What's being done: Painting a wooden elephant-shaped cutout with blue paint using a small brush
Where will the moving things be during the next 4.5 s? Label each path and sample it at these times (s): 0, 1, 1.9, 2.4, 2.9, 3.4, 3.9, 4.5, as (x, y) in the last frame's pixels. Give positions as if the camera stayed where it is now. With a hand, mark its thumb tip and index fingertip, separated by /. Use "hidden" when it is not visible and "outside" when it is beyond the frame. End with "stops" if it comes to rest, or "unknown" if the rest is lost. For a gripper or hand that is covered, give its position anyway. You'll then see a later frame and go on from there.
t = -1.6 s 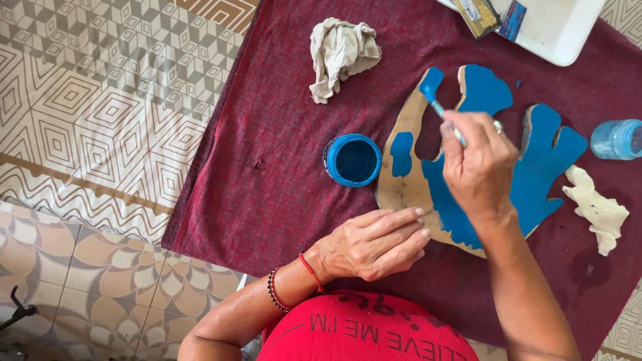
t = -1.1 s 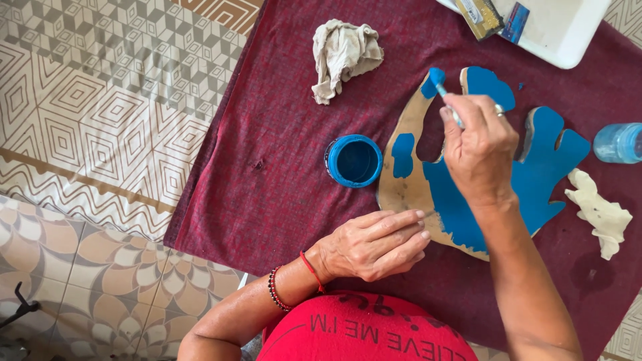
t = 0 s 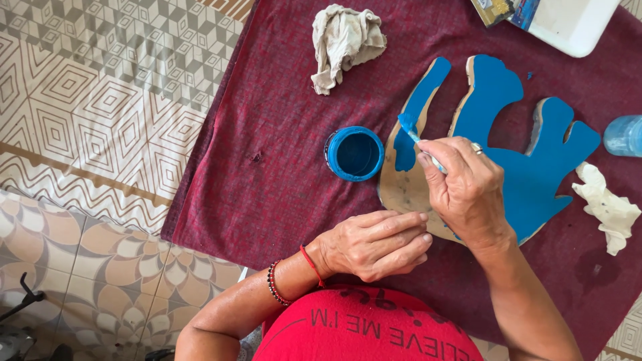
small paintbrush with pale handle: (422, 144) (438, 145) (473, 75) (439, 134) (434, 159) (446, 189) (466, 100) (447, 183)
right hand: (419, 154)/(419, 144) (443, 138)/(439, 140) (471, 79)/(474, 68) (434, 144)/(437, 130) (430, 171)/(430, 158) (455, 183)/(441, 184) (470, 88)/(465, 94) (447, 184)/(452, 182)

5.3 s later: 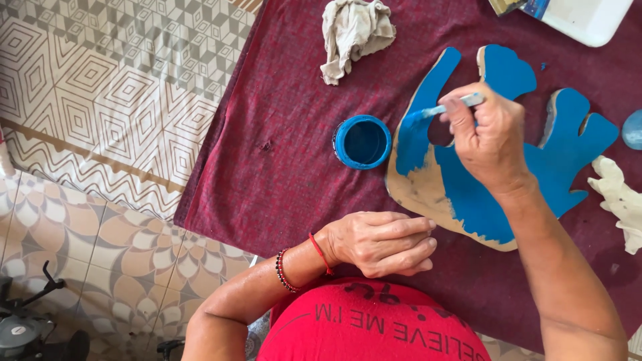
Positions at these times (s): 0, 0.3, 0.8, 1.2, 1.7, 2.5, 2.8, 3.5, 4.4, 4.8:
small paintbrush with pale handle: (443, 108) (446, 109) (423, 170) (440, 182) (425, 150) (418, 172) (412, 194) (415, 221) (425, 171) (423, 209)
open jar of blue paint: (362, 142) (362, 142) (362, 142) (362, 142) (369, 117) (372, 103) stops
left hand: (431, 260)/(433, 242) (432, 259)/(432, 242) (425, 246)/(422, 229) (393, 170)/(370, 158) (375, 143)/(333, 94) (409, 258)/(419, 258) (388, 246)/(390, 247) (378, 224)/(376, 231) (376, 218)/(377, 228) (378, 219)/(379, 227)
right hand: (447, 95)/(442, 103) (437, 118)/(443, 106) (419, 180)/(418, 171) (438, 190)/(433, 180) (427, 161)/(426, 152) (420, 181)/(415, 172) (417, 206)/(412, 197) (428, 237)/(418, 226) (422, 185)/(423, 172) (428, 226)/(423, 212)

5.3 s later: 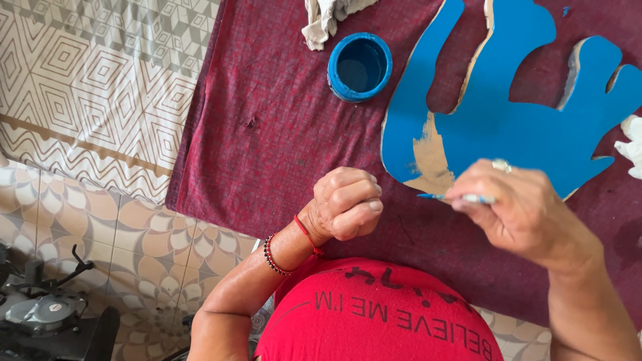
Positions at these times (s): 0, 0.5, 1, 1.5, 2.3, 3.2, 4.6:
small paintbrush with pale handle: (454, 199) (415, 152) (423, 163) (433, 198) (447, 153) (445, 168) (456, 142)
left hand: (379, 196)/(378, 204) (378, 194)/(381, 203) (378, 192)/(380, 202) (379, 191)/(380, 200) (396, 170)/(396, 178) (391, 166)/(395, 171) (390, 163)/(393, 169)
right hand: (449, 206)/(456, 195) (407, 152)/(417, 149) (422, 176)/(415, 166) (441, 213)/(436, 205) (448, 152)/(451, 151) (450, 183)/(445, 170) (460, 153)/(458, 145)

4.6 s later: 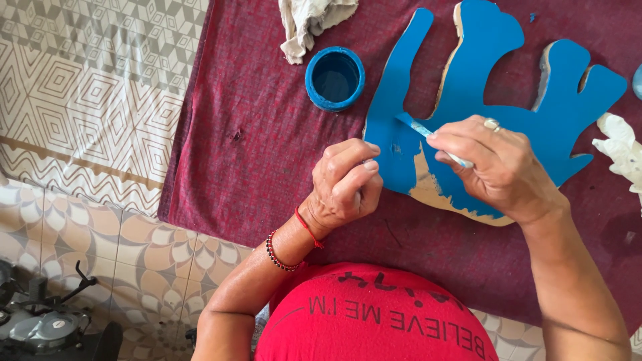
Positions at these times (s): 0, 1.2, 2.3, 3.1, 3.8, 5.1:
small paintbrush with pale handle: (433, 138) (460, 145) (457, 196) (415, 112) (439, 187) (464, 202)
right hand: (439, 149)/(435, 141) (456, 144)/(462, 142) (452, 198)/(460, 196) (413, 118)/(408, 109) (434, 194)/(436, 190) (461, 203)/(469, 203)

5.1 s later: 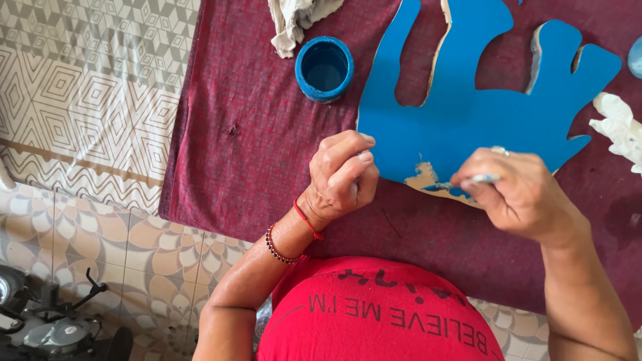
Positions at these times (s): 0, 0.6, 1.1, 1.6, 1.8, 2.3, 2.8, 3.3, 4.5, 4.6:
small paintbrush with pale handle: (461, 183) (455, 150) (448, 196) (471, 196) (462, 161) (462, 167) (464, 214) (452, 148) (464, 150) (438, 132)
left hand: (369, 154)/(367, 158) (366, 151)/(366, 157) (364, 153)/(364, 159) (364, 156)/(364, 163) (365, 157)/(363, 166) (365, 159)/(362, 168) (364, 158)/(365, 167) (364, 160)/(364, 169) (354, 101)/(272, 69) (347, 92)/(268, 48)
right hand: (459, 184)/(466, 183) (448, 158)/(452, 152) (448, 207)/(447, 201) (472, 191)/(480, 196) (462, 154)/(469, 161) (455, 175)/(459, 168) (460, 217)/(468, 217) (446, 146)/(456, 147) (466, 153)/(465, 146) (439, 136)/(441, 126)

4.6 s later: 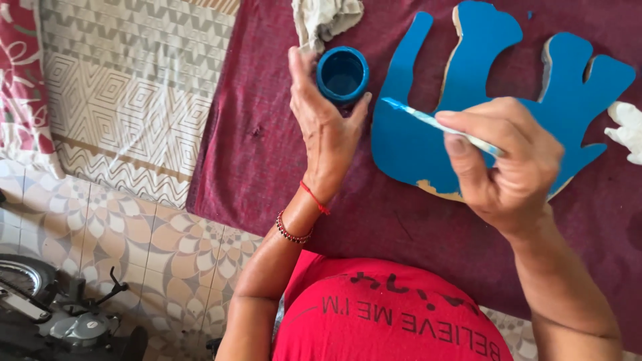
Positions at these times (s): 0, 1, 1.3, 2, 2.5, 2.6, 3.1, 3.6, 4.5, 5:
small paintbrush with pale handle: (443, 125) (464, 145) (455, 170) (514, 166) (535, 169) (539, 170) (550, 170) (530, 166) (467, 205) (460, 208)
open jar of blue paint: (342, 75) (440, 152) (446, 150) (442, 148) (440, 147) (441, 146) (441, 147) (378, 121) (341, 100) (341, 100)
left hand: (366, 99)/(297, 56) (440, 172)/(423, 121) (446, 169)/(418, 121) (438, 174)/(429, 114) (439, 173)/(424, 113) (441, 169)/(419, 112) (441, 170)/(415, 111) (399, 139)/(308, 101) (424, 160)/(435, 143) (409, 159)/(412, 141)
right hand: (444, 129)/(446, 119) (467, 159)/(460, 143) (450, 174)/(448, 162) (529, 164)/(533, 161) (569, 167)/(569, 168) (576, 166)/(575, 169) (599, 168)/(598, 168) (558, 177)/(557, 169) (491, 209)/(480, 209) (482, 214)/(471, 213)

